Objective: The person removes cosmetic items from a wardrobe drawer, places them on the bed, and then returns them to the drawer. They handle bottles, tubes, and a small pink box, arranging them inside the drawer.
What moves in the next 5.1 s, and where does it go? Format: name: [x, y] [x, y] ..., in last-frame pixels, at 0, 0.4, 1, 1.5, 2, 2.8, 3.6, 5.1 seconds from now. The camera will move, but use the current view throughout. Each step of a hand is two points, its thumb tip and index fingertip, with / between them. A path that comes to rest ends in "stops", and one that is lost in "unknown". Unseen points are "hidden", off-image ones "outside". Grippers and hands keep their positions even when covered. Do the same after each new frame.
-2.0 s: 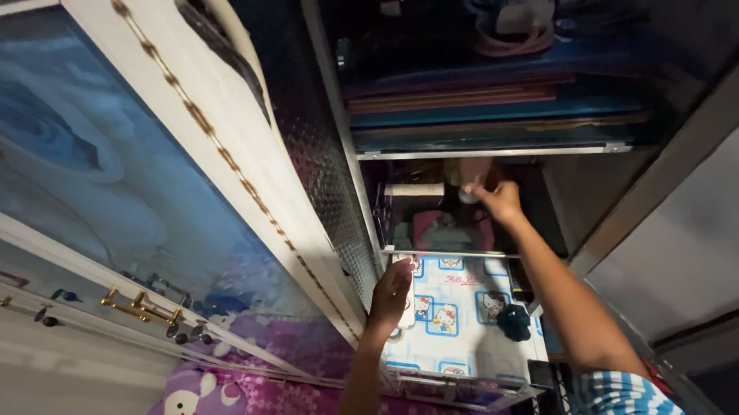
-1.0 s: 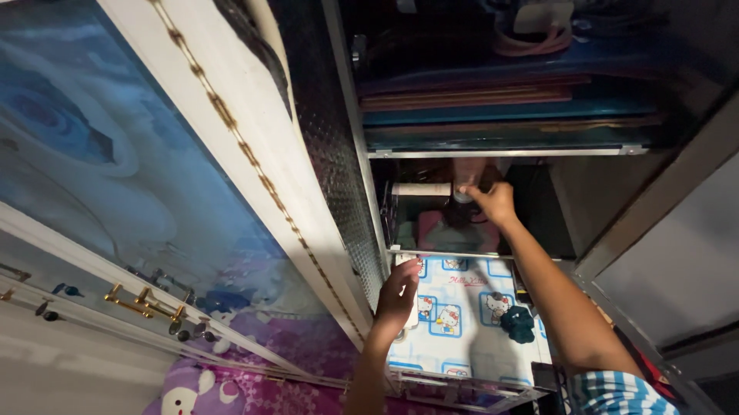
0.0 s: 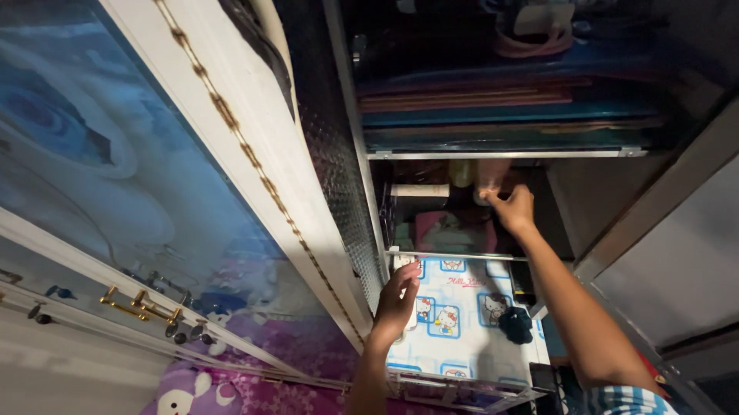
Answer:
left hand: [415, 279]/[421, 268] [417, 277]/[418, 262] [418, 276]/[420, 262] [418, 278]/[421, 265] [416, 278]/[417, 263] [413, 280]/[415, 264] [413, 281]/[415, 265] outside
right hand: [481, 193]/[503, 200] [490, 190]/[506, 190] [489, 192]/[501, 189] [488, 192]/[501, 189] [487, 192]/[499, 189] [491, 195]/[510, 187] [501, 223]/[520, 200] outside

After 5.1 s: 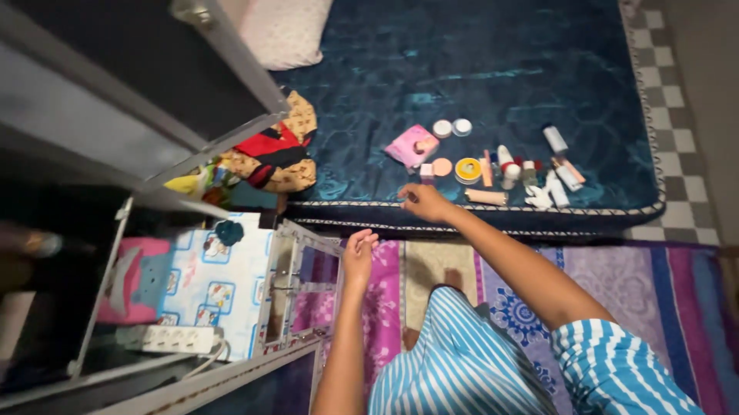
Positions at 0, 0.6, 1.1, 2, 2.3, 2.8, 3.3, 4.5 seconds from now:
white bottle with dark blue cap: [555, 139] [555, 139] [555, 139] [555, 139] [555, 139] [549, 135] [562, 139] [535, 144]
left hand: [368, 239]/[371, 230] [432, 213]/[436, 213] [481, 193]/[489, 191] [521, 180]/[528, 177] [536, 177]/[539, 178] [532, 182]/[535, 183] [522, 179]/[526, 179] [535, 188]/[539, 188]
right hand: [403, 204]/[399, 197] [488, 190]/[483, 183] [557, 165]/[555, 180] [572, 185]/[575, 190] [568, 153]/[564, 136] [548, 149]/[546, 142] [564, 149]/[572, 134] [556, 185]/[559, 160]

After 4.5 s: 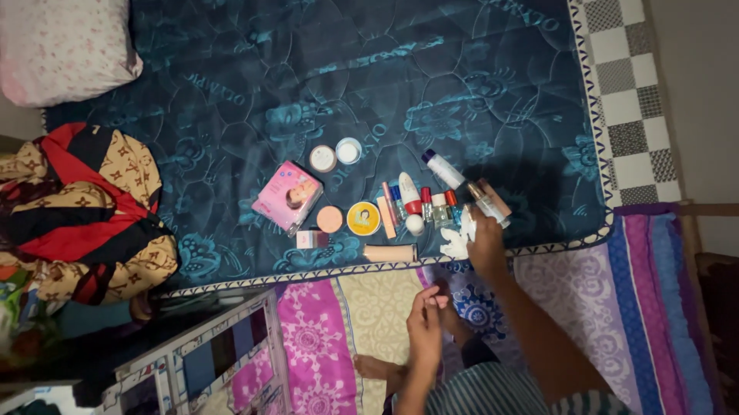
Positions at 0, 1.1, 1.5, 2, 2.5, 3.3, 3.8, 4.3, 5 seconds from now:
white bottle with gold cap: [469, 224] [433, 207] [407, 245] [464, 218] [470, 219] [469, 227] [469, 227] [469, 227] hidden
small pink and white box: [311, 240] [311, 240] [311, 240] [311, 240] [318, 239] [307, 232] [272, 252] [239, 276] [148, 362]
left hand: [430, 299]/[438, 288] [415, 265]/[420, 250] [413, 252]/[394, 237] [350, 267]/[329, 256] [321, 249]/[294, 231] [281, 253]/[263, 245] [203, 298]/[200, 277] [211, 316]/[197, 280] outside
right hand: [474, 240]/[474, 206] [431, 224]/[429, 192] [413, 253]/[410, 231] [459, 232]/[470, 211] [468, 235]/[475, 217] [461, 256]/[452, 248] [445, 264]/[442, 242] [197, 372]/[169, 325] outside

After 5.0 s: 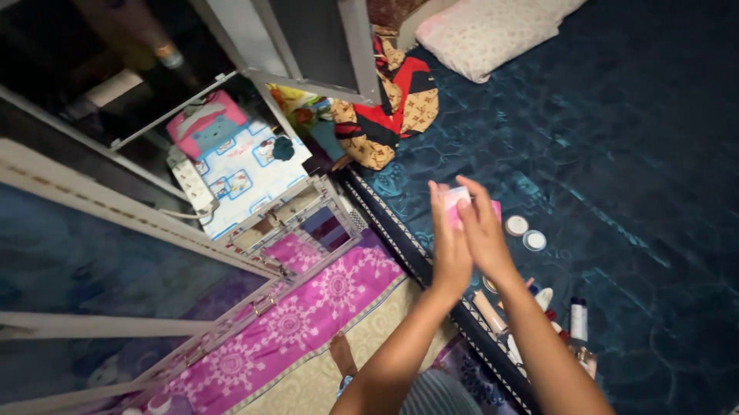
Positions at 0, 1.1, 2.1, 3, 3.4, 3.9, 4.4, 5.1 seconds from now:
small pink and white box: [457, 205] [351, 237] [291, 216] [276, 199] [289, 205] [291, 206] [288, 200] [297, 198]
left hand: [456, 223]/[439, 190] [346, 219]/[337, 211] [281, 199]/[292, 205] [255, 193]/[279, 196] [264, 196]/[289, 205] [265, 197]/[281, 216] [265, 193]/[288, 209] [270, 195]/[303, 201]
right hand: [464, 201]/[458, 177] [346, 253]/[350, 211] [286, 203]/[276, 195] [275, 194]/[277, 178] [290, 177]/[302, 179] [304, 173]/[316, 180] [303, 177]/[305, 189] [296, 185]/[306, 177]

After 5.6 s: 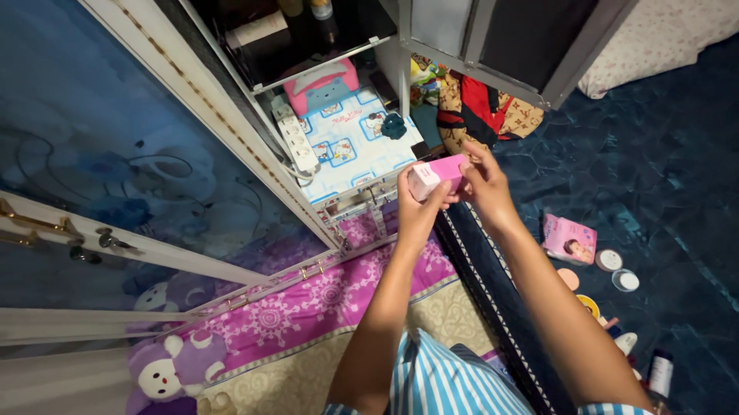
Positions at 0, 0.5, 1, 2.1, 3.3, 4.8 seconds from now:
small pink and white box: [436, 176] [396, 168] [364, 153] [370, 103] outside hidden
left hand: [448, 182]/[419, 162] [403, 163]/[384, 158] [377, 151]/[353, 139] [359, 111]/[350, 89] [305, 91]/[280, 71] [302, 102]/[282, 93]
right hand: [463, 162]/[465, 145] [400, 192]/[399, 169] [362, 178]/[365, 141] [370, 119]/[365, 60] outside [360, 15]/[362, 22]

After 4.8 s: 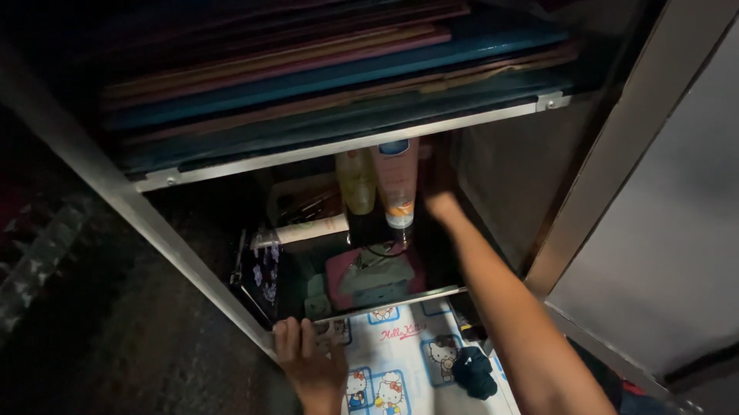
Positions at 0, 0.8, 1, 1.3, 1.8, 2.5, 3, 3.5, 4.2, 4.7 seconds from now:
left hand: [331, 336]/[305, 325] [330, 335]/[301, 324] [327, 336]/[298, 325] [324, 337]/[296, 326] [324, 339]/[298, 327] [319, 336]/[290, 326] [310, 341]/[285, 330] [312, 345]/[285, 332] stops
right hand: [428, 199]/[429, 205] [413, 184]/[413, 164] [411, 181]/[411, 159] [408, 174]/[409, 155] [402, 172]/[397, 164] [400, 201]/[400, 204] [396, 194]/[395, 193] [403, 189]/[399, 186] [405, 167]/[409, 155] [405, 164]/[403, 156]

